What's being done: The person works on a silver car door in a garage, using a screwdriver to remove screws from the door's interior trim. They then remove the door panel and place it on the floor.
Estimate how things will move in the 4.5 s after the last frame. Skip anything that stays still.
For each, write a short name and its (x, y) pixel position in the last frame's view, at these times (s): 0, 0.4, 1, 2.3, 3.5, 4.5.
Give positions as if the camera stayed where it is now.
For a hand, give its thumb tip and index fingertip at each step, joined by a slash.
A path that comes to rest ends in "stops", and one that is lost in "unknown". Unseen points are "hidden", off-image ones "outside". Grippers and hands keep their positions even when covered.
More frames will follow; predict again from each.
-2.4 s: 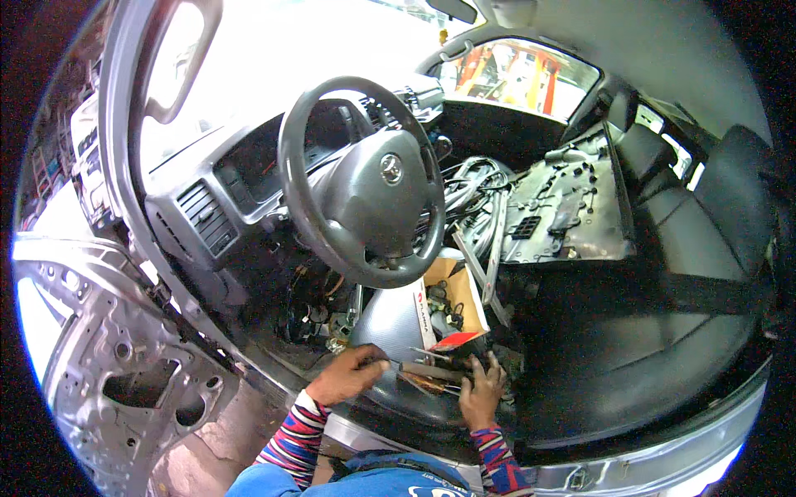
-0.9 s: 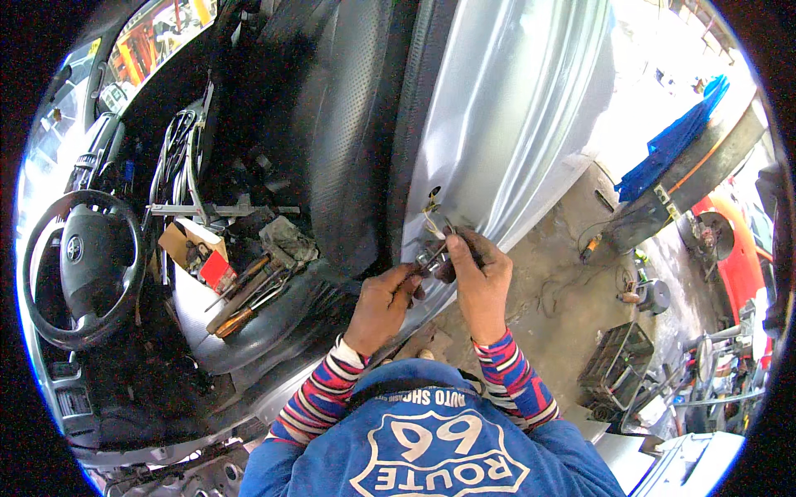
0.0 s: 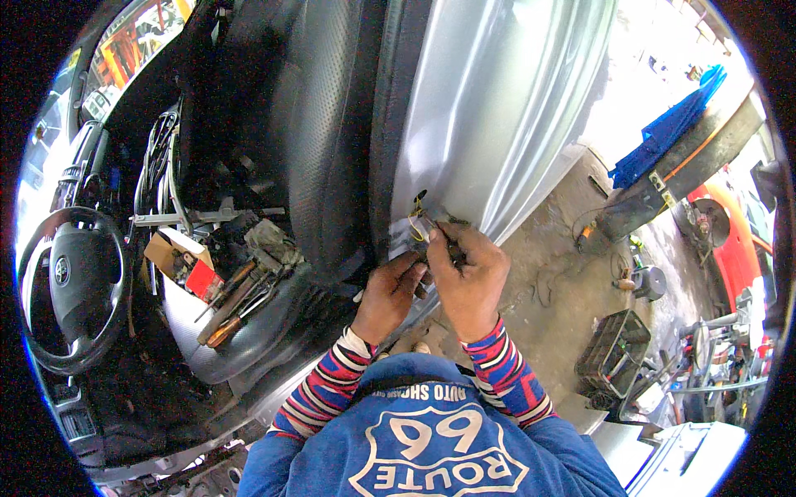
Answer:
black-handled screwdriver: (417, 256) (407, 267) (408, 267) hidden (466, 270) (466, 268)
left hand: (419, 267)/(422, 266) (392, 288)/(393, 285) (386, 282)/(391, 287) (441, 208)/(424, 208) (440, 234)/(449, 243) (437, 230)/(451, 238)
right hand: (438, 233)/(443, 227) (439, 226)/(430, 237) (436, 236)/(428, 235) (442, 225)/(425, 227) (484, 292)/(485, 275) (479, 294)/(483, 280)

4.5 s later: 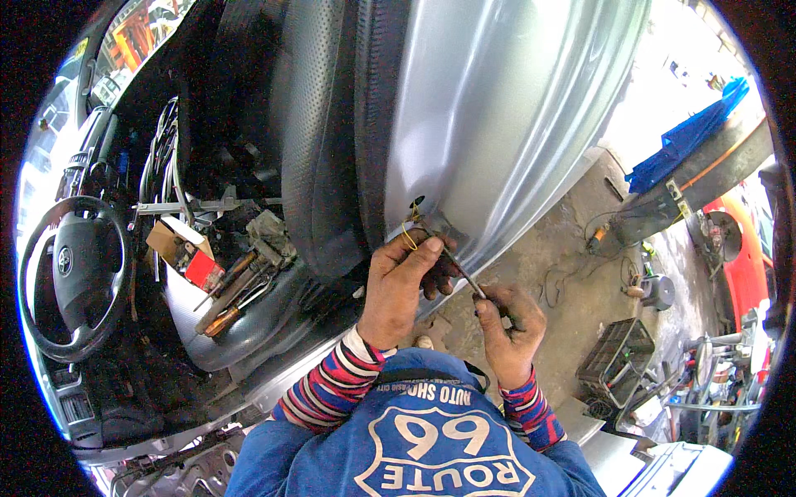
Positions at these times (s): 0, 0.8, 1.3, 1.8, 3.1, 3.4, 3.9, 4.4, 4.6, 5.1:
black-handled screwdriver: (466, 277) (467, 285) (482, 282) (490, 277) (487, 267) (483, 274) stops
small door switch with yellow wire: (412, 232) (412, 232) (434, 235) (442, 217) (441, 216) (441, 212) (442, 213) (442, 216) stops
left hand: (435, 237)/(451, 246) (435, 231)/(452, 253) (454, 237)/(458, 262) (464, 223)/(472, 249) (463, 219)/(474, 242) (466, 217)/(472, 240) (468, 217)/(478, 239) (459, 220)/(470, 244) (461, 215)/(475, 240) (464, 227)/(471, 243)
right hand: (477, 305)/(483, 291) (482, 298)/(461, 318) (471, 316)/(491, 283) (505, 267)/(495, 282) (478, 286)/(491, 287) (494, 272)/(486, 301) (482, 288)/(490, 278) (484, 283)/(469, 287) (483, 289)/(495, 275) (492, 277)/(472, 302)

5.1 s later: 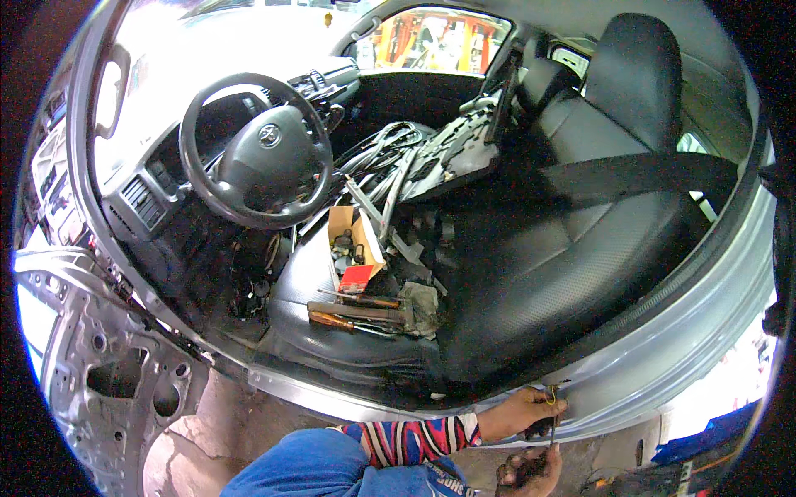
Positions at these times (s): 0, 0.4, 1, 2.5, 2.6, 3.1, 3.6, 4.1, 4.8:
left hand: (565, 409)/(554, 421) (560, 407)/(550, 422) (558, 406)/(545, 425) (560, 398)/(549, 417) (561, 399)/(550, 415) (560, 393)/(550, 413) (560, 394)/(549, 416) (559, 403)/(548, 421) (564, 400)/(561, 416)
right hand: (554, 448)/(531, 455) (525, 461)/(545, 457) (570, 450)/(548, 453) (525, 460)/(541, 457) (529, 457)/(542, 456) (559, 446)/(540, 446) (529, 448)/(534, 453) (524, 462)/(550, 455) (580, 441)/(555, 449)

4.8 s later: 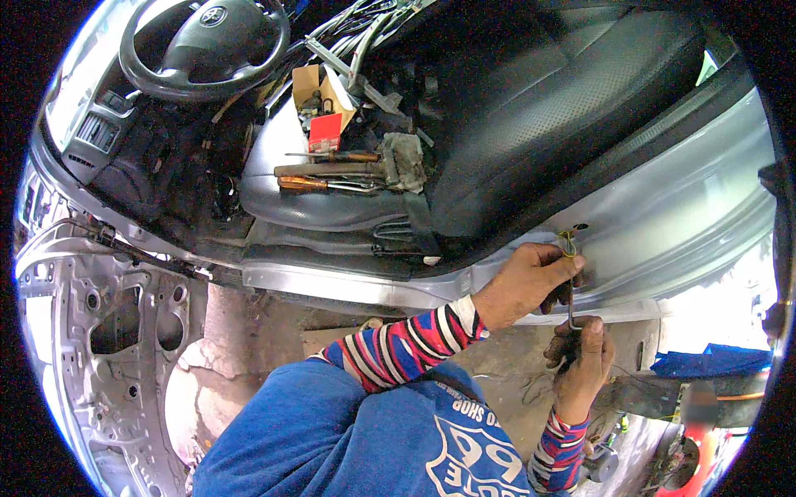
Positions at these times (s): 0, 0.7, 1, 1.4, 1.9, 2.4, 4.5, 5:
black-handled screwdriver: (571, 316) (509, 341) (419, 310) (334, 225) hidden hidden hidden hidden
left hand: (580, 260)/(575, 283) (520, 322)/(517, 326) (397, 270)/(402, 274) (288, 217)/(295, 219) (298, 161)/(296, 156) (281, 162)/(282, 157) (258, 414)/(261, 414) (239, 438)/(245, 435)
right hand: (600, 320)/(570, 327) (521, 350)/(503, 357) (437, 320)/(429, 334) (358, 210)/(357, 221) (360, 292)/(362, 295) (367, 294)/(369, 297) (267, 251)/(270, 240) (371, 372)/(374, 365)

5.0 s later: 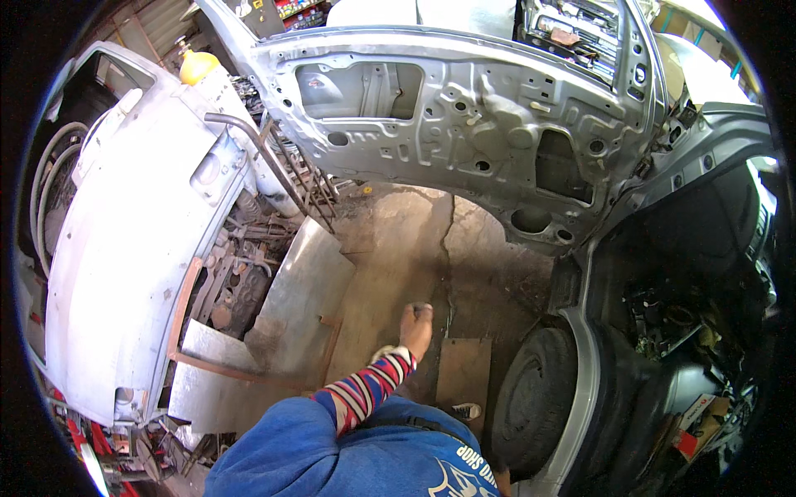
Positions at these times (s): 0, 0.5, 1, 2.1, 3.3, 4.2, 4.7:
silver van door: (454, 124) (444, 109) (457, 119) (342, 55) (489, 210) (591, 276) (596, 372)
left hand: (429, 307)/(426, 308) (365, 142)/(361, 128) (349, 139)/(345, 123) (228, 122)/(245, 119) (330, 153)/(341, 163) (390, 155)/(405, 160) (426, 240)/(440, 248)
right hand: (477, 456)/(479, 456) (392, 438)/(395, 442) (390, 430)/(397, 439) (189, 92)/(194, 63) (203, 472)/(159, 477) unknown

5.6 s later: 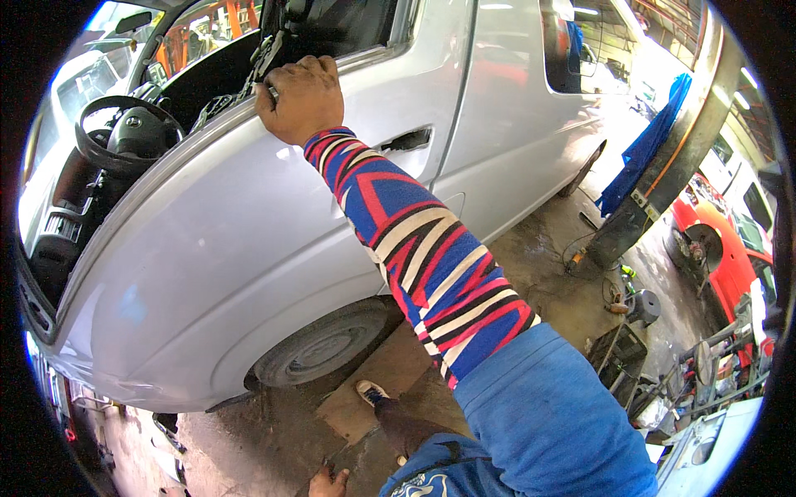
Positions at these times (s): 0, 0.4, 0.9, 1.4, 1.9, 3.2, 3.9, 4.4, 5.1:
silver van door: (255, 224) (249, 227) (247, 221) (240, 233) (214, 267) (215, 282) (144, 346) (162, 347) (152, 334)
left hand: (345, 468)/(333, 461) (357, 468)/(341, 462) (330, 470)/(316, 462) outside outside outside outside outside outside
right hand: (258, 92)/(275, 90) (259, 91)/(275, 91) (260, 92)/(271, 87) (262, 93)/(278, 84) (277, 135)/(278, 80) (377, 74)/(404, 52) (78, 264)/(94, 246) stops

